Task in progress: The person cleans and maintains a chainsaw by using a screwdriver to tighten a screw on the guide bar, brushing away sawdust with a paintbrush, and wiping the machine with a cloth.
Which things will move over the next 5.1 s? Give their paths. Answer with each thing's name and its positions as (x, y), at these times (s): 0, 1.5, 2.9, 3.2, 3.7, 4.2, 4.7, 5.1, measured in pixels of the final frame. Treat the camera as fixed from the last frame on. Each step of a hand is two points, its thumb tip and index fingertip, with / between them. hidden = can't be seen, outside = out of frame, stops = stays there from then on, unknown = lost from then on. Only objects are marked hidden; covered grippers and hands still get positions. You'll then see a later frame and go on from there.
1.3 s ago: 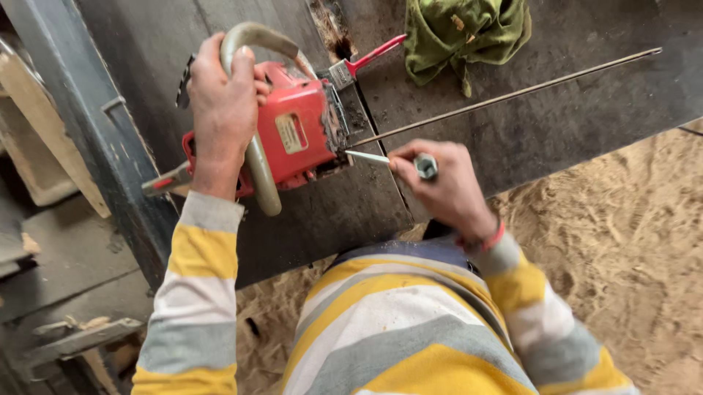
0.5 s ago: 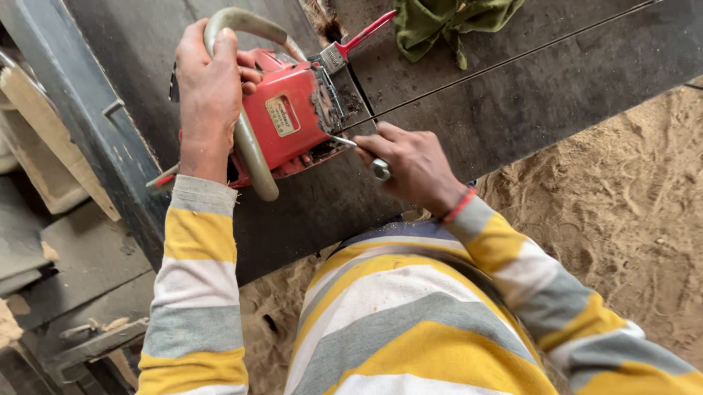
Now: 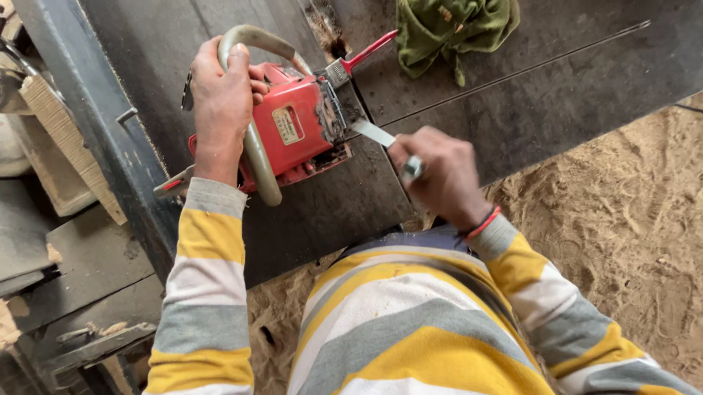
red chainsaw: (287, 123) (332, 77) (327, 73) (328, 75) (327, 73) (330, 66) (339, 82) (336, 81)
metal screwdriver with socket end: (389, 140) (418, 79) (419, 59) (421, 61) (410, 40) (410, 35) (419, 32) (422, 30)
left hand: (238, 45)/(241, 37) (299, 61)/(272, 43) (296, 56)/(273, 42) (298, 59)/(274, 46) (296, 59)/(273, 48) (298, 55)/(274, 42) (304, 51)/(283, 45) (302, 51)/(284, 49)
right hand: (394, 158)/(392, 156) (426, 72)/(434, 74) (422, 59)/(428, 57) (424, 62)/(427, 59) (411, 44)/(419, 40) (415, 36)/(419, 38) (422, 25)/(420, 29) (426, 26)/(432, 39)

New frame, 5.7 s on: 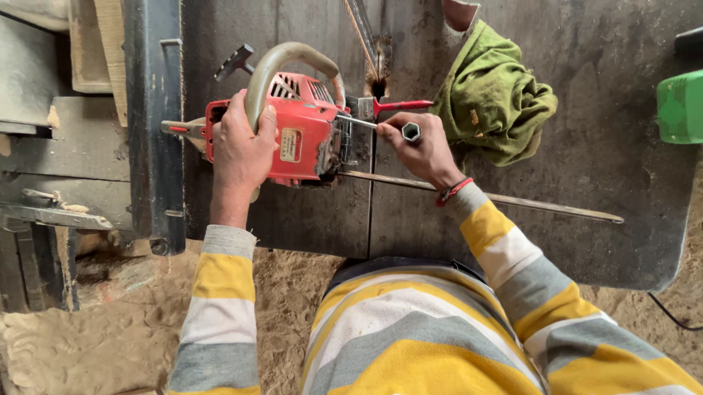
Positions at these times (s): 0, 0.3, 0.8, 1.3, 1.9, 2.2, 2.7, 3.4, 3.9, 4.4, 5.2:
metal screwdriver with socket end: (377, 126) (380, 128) (358, 122) (366, 128) (385, 132) (389, 127) (394, 134) (385, 154) (397, 142) (387, 158) (384, 175)
right hand: (380, 127)/(382, 128) (383, 129)/(386, 130) (369, 123)/(372, 126) (373, 131)/(373, 133) (392, 132)/(395, 135) (393, 128)/(393, 139) (401, 130)/(399, 140) (391, 147)/(395, 155) (401, 139)/(406, 149) (395, 150)/(405, 157) (394, 180)/(406, 181)

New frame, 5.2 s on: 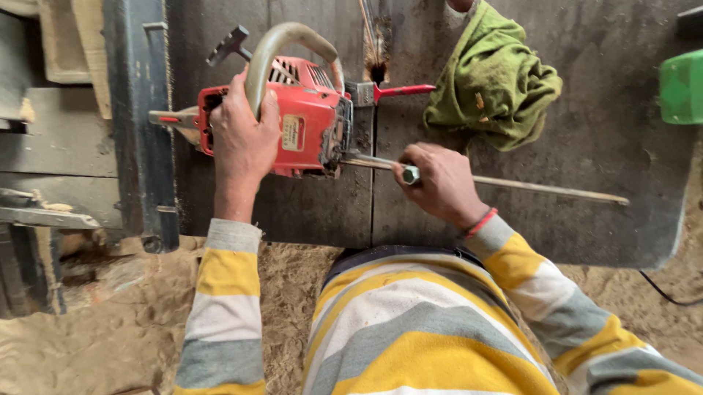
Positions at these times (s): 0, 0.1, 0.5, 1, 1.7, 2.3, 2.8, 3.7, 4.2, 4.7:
metal screwdriver with socket end: (383, 162) (378, 160) (376, 155) (392, 145) (384, 152) (389, 154) (384, 156) (388, 154) (389, 156) (387, 147)
left hand: (272, 92)/(254, 68) (270, 90)/(251, 67) (270, 85)/(250, 70) (272, 85)/(262, 83) (272, 84)/(262, 77) (272, 83)/(265, 79) (272, 88)/(258, 74) (273, 84)/(249, 63) (271, 83)/(253, 67) (271, 82)/(263, 77)
right hand: (394, 167)/(407, 169) (391, 167)/(406, 167) (385, 152)/(397, 166) (399, 143)/(415, 152) (394, 150)/(410, 162) (399, 149)/(413, 164) (395, 153)/(412, 166) (398, 150)/(412, 167) (398, 153)/(412, 167) (403, 142)/(419, 161)

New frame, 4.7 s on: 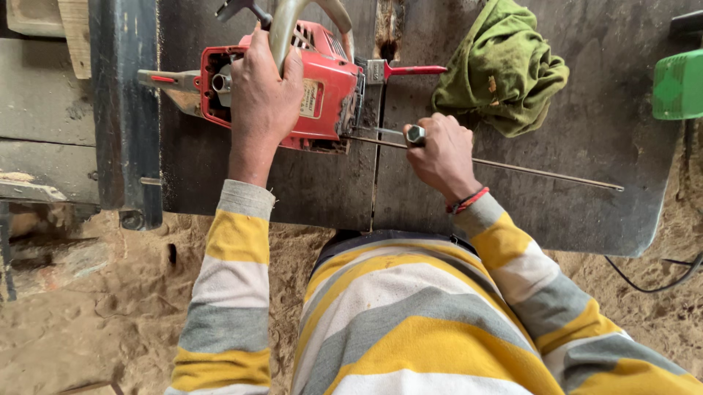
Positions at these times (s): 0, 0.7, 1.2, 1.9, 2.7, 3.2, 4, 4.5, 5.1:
metal screwdriver with socket end: (393, 132) (383, 134) (377, 137) (374, 128) (384, 137) (386, 139) (377, 128) (377, 130) (405, 131)
left hand: (293, 46)/(282, 42) (292, 44)/(279, 38) (295, 50)/(280, 43) (294, 47)/(280, 38) (296, 52)/(272, 31) (295, 52)/(269, 26) (290, 47)/(263, 20) (294, 51)/(263, 21) (296, 46)/(271, 22)
right hand: (410, 127)/(423, 148) (393, 132)/(406, 146) (388, 134)/(402, 141) (387, 141)/(395, 138) (390, 149)/(403, 141) (393, 148)/(407, 142) (389, 134)/(399, 128) (388, 138)/(397, 130) (418, 126)/(422, 128)

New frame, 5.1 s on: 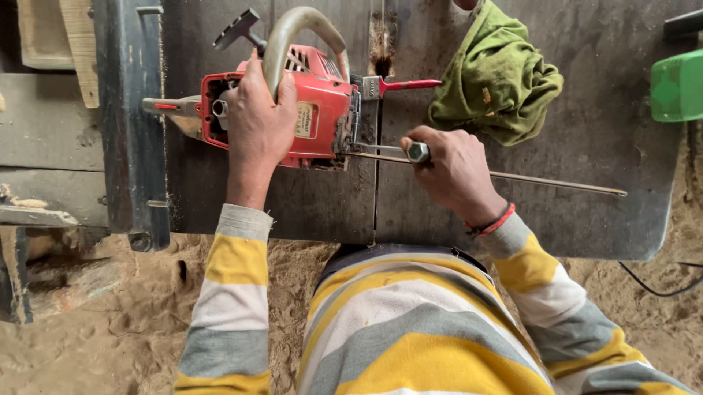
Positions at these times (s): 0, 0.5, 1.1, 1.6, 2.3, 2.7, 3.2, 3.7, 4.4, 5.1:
red chainsaw: (305, 116) (307, 116) (306, 113) (293, 109) (292, 109) (285, 101) (273, 84) (270, 73) stops
metal screwdriver with socket end: (393, 148) (377, 146) (412, 109) (407, 109) (410, 131) stops
red-handled paintbrush: (397, 86) (397, 86) (397, 86) (397, 86) (397, 86) (385, 81) (419, 75) (441, 195) (327, 198) (362, 191)
left hand: (283, 73)/(259, 51) (288, 69)/(260, 50) (287, 69)/(281, 83) (269, 126)/(270, 137) (261, 116)/(260, 138) (253, 100)/(252, 123) (239, 80)/(237, 107) (241, 65)/(241, 82) (248, 66)/(236, 52) (245, 64)/(226, 50)
right hand: (406, 142)/(411, 144) (386, 145)/(392, 153) (413, 132)/(412, 123) (417, 136)/(418, 133) (428, 98)/(430, 90) (418, 76)/(416, 75) (454, 73)/(451, 61) (451, 197)/(452, 188) (323, 203)/(322, 198) (360, 191)/(361, 185)

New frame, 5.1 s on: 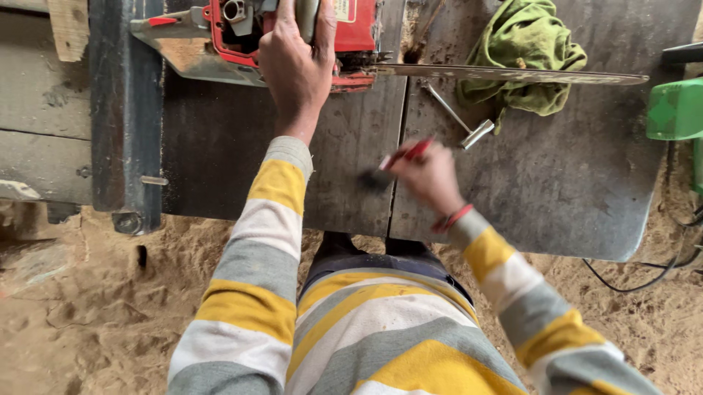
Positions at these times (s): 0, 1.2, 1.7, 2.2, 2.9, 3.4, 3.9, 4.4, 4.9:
red chainsaw: (339, 22) (314, 7) stops
metal screwdriver with socket end: (455, 114) (438, 103) (463, 108) (390, 127) (358, 128) (357, 125) (356, 123) (347, 131) (346, 130)
red-handled paintbrush: (395, 163) (537, 147) (561, 147) (488, 116) (408, 107) (444, 128) (407, 133) (425, 99) (424, 83)
green cloth rag: (523, 58) (523, 58) (523, 58) (523, 39) (575, 38) stops
left hand: (325, 3)/outside (458, 148)/(451, 124) (461, 144)/(461, 127) (389, 165)/(389, 148) (350, 167)/(355, 154) (353, 163)/(355, 150) (354, 160)/(354, 146) (346, 167)/(345, 152) (350, 168)/(347, 153)
right hand: (391, 164)/(392, 158) (532, 149)/(525, 146) (550, 148)/(547, 142) (487, 122)/(478, 110) (408, 113)/(400, 106) (441, 132)/(440, 121) (402, 137)/(397, 127) (420, 104)/(418, 97) (423, 85)/(423, 74)

